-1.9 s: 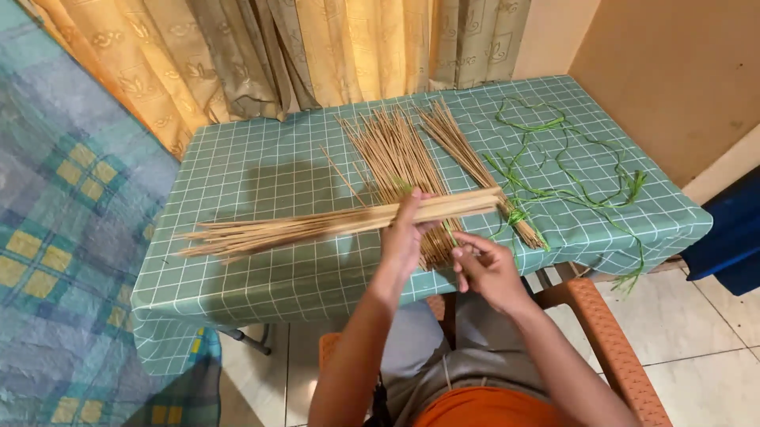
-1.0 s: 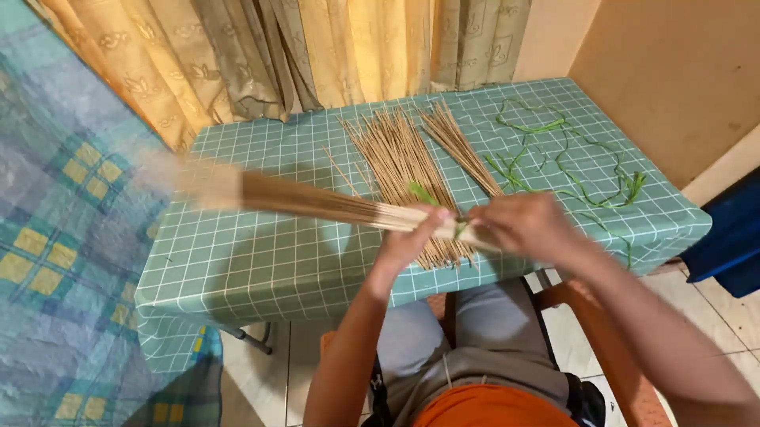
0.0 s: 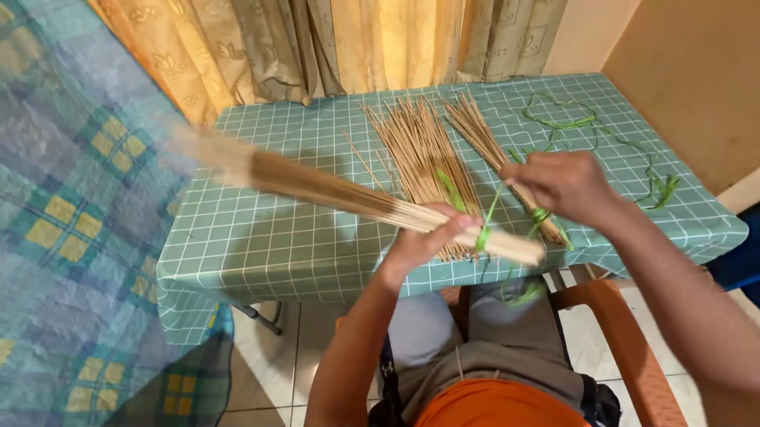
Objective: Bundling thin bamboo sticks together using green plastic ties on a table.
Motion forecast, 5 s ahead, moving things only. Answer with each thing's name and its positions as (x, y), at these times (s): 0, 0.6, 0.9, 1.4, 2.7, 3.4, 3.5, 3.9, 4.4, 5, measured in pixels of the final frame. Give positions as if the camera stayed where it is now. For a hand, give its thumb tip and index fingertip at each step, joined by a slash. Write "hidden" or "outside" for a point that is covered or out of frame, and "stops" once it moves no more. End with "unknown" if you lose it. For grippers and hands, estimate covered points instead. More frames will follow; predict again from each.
bundle of bamboo sticks: (362, 200) (374, 203) (337, 191) (347, 166) (370, 211) (319, 212) (324, 209) (325, 216) stops
green plastic tie: (482, 238) (479, 243) (468, 229) (467, 222) (471, 246) (453, 229) (450, 234) (449, 226) (444, 226) (455, 235)
left hand: (466, 220)/(477, 229) (458, 213)/(468, 217) (457, 210)/(451, 181) (457, 197)/(446, 181) (454, 221)/(442, 218) (442, 208)/(436, 206) (437, 214)/(431, 213) (439, 218)/(432, 212) (442, 224)/(437, 218) (444, 229)/(443, 230)
right hand: (512, 177)/(500, 175) (493, 214)/(483, 208) (494, 215)/(487, 213) (492, 244)/(468, 239) (480, 209)/(469, 209) (457, 214)/(458, 216) (452, 219)/(458, 216) (448, 230)/(460, 228) (454, 236)/(457, 222) (452, 237)/(467, 213)

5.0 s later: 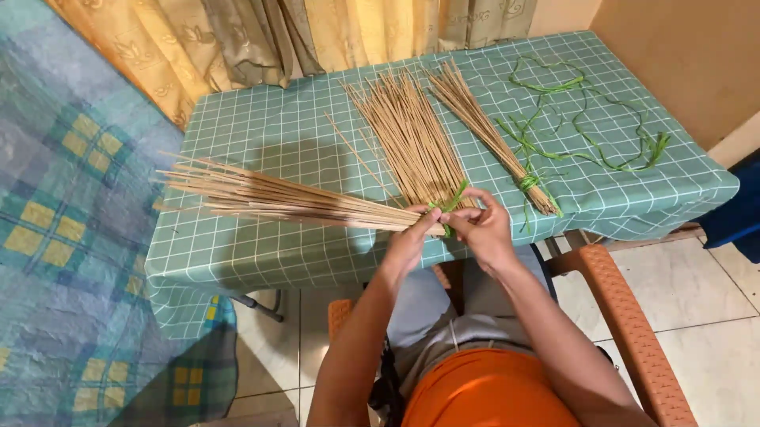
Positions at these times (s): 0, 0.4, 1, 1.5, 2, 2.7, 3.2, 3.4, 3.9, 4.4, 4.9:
bundle of bamboo sticks: (315, 205) (314, 202) (307, 209) (312, 210) (307, 216) (317, 200) (327, 164) (342, 160) (417, 124) (471, 126) (487, 130)
green plastic tie: (446, 216) (445, 216) (436, 218) (432, 225) (447, 206) (446, 226) (451, 216) (460, 220) (490, 219) (506, 227) (510, 212)
left hand: (435, 210)/(435, 211) (437, 208)/(434, 207) (432, 204)/(429, 203) (433, 207)/(428, 207) (446, 215)/(440, 216) (438, 203)/(433, 206) (443, 189)/(421, 180) (456, 189)/(429, 180) (477, 192)/(455, 190) (434, 154)/(454, 181) (378, 174)/(404, 181)
right hand: (443, 218)/(457, 193) (443, 215)/(451, 201) (444, 216)/(436, 210) (439, 221)/(437, 213) (459, 214)/(457, 198) (447, 219)/(447, 202) (465, 222)/(465, 224) (476, 229)/(477, 232) (473, 227)/(490, 175) (504, 218)/(504, 184) (503, 199)/(503, 161)

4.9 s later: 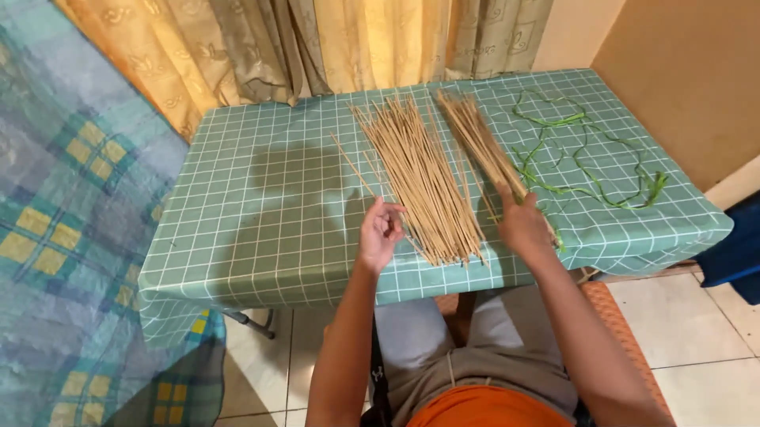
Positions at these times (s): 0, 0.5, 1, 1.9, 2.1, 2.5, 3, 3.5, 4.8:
green plastic tie: (509, 242) (513, 228) (517, 214) stops
left hand: (380, 197)/(405, 205) (379, 203)/(399, 209) (391, 205)/(407, 210) (392, 197)/(402, 201) (413, 197)/(425, 210) (401, 208)/(410, 209) (400, 209)/(413, 203) (403, 205)/(416, 206) (412, 213)/(421, 211)
right hand: (501, 226)/(503, 189) (476, 218)/(486, 219) (472, 224)/(475, 226) (431, 252)/(429, 244) (476, 238)/(458, 230) (459, 222)/(466, 218) (428, 255)/(426, 258) (430, 263)/(428, 265) (438, 244)/(438, 244)

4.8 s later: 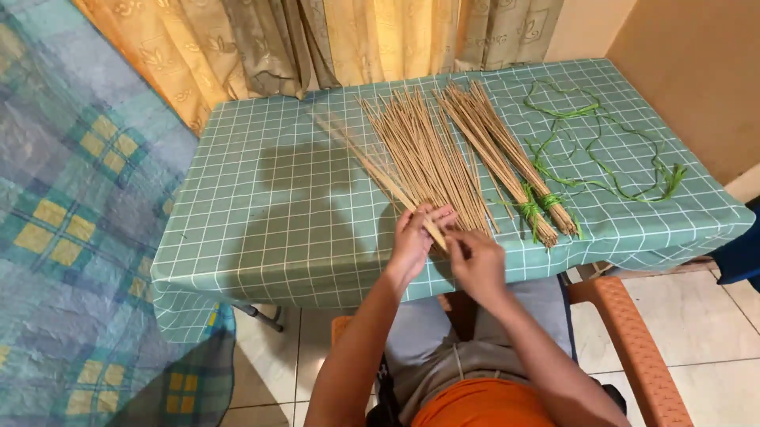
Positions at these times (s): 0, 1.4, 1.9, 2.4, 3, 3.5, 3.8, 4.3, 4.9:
small bunch of loose bamboo sticks: (386, 181) (380, 164) (384, 172) (376, 162) (385, 153) (383, 167) (372, 164) (376, 157) (381, 154)
left hand: (421, 208)/(430, 206) (407, 202)/(416, 204) (421, 207)/(426, 209) (401, 201)/(413, 203) (401, 198)/(418, 208) (409, 204)/(420, 206) (404, 206)/(419, 204) (398, 200)/(413, 201) (407, 202)/(419, 205)
right hand: (448, 239)/(448, 239) (492, 222)/(495, 225) (446, 240)/(448, 243) (433, 271)/(426, 250) (476, 235)/(484, 229) (490, 217)/(490, 212) (433, 255)/(430, 254) (478, 228)/(487, 222) (518, 213)/(519, 213)

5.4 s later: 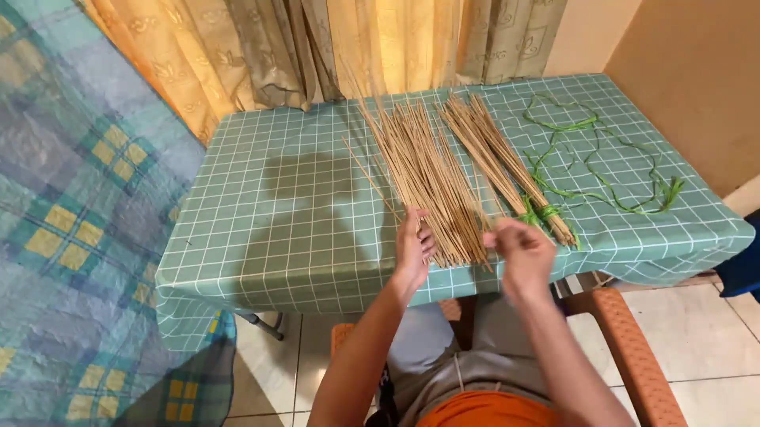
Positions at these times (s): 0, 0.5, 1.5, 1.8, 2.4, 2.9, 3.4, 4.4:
small bunch of loose bamboo sticks: (389, 164) (387, 164) (389, 167) (387, 168) (388, 181) (407, 182) (393, 175) (399, 176)
left hand: (407, 206)/(426, 215) (410, 209)/(425, 220) (401, 211)/(417, 215) (402, 213)/(416, 219) (411, 216)/(422, 216) (418, 214)/(430, 218) (407, 212)/(420, 216) (393, 211)/(424, 231)
right hand: (500, 224)/(500, 221) (434, 262)/(433, 256) (488, 248)/(509, 242) (506, 238)/(509, 245) (441, 263)/(438, 262) (443, 278)/(445, 261) (505, 241)/(510, 240) (433, 276)/(449, 275)

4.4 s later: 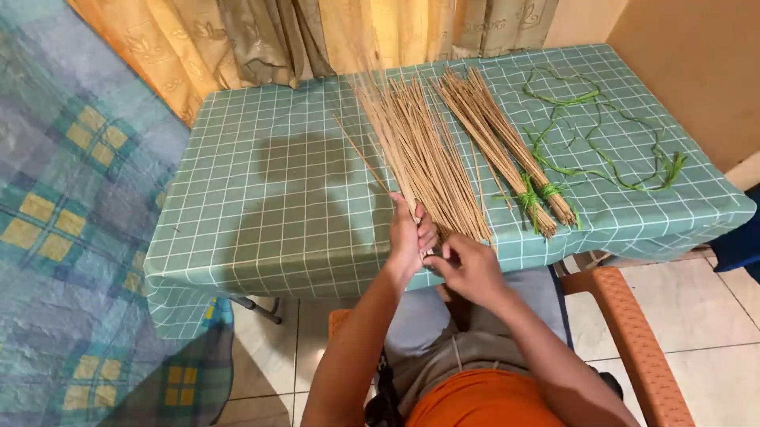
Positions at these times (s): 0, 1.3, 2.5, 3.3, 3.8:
small bunch of loose bamboo sticks: (393, 158) (369, 156) (392, 168) (396, 158) (393, 156)
left hand: (388, 194)/(420, 214) (378, 195)/(407, 212) (423, 196)/(427, 213) (400, 198)/(429, 219) (392, 193)/(420, 213)
right hand: (430, 260)/(446, 259) (510, 208)/(510, 207) (435, 253)/(435, 249) (436, 291)/(445, 257) (456, 237)/(458, 237)

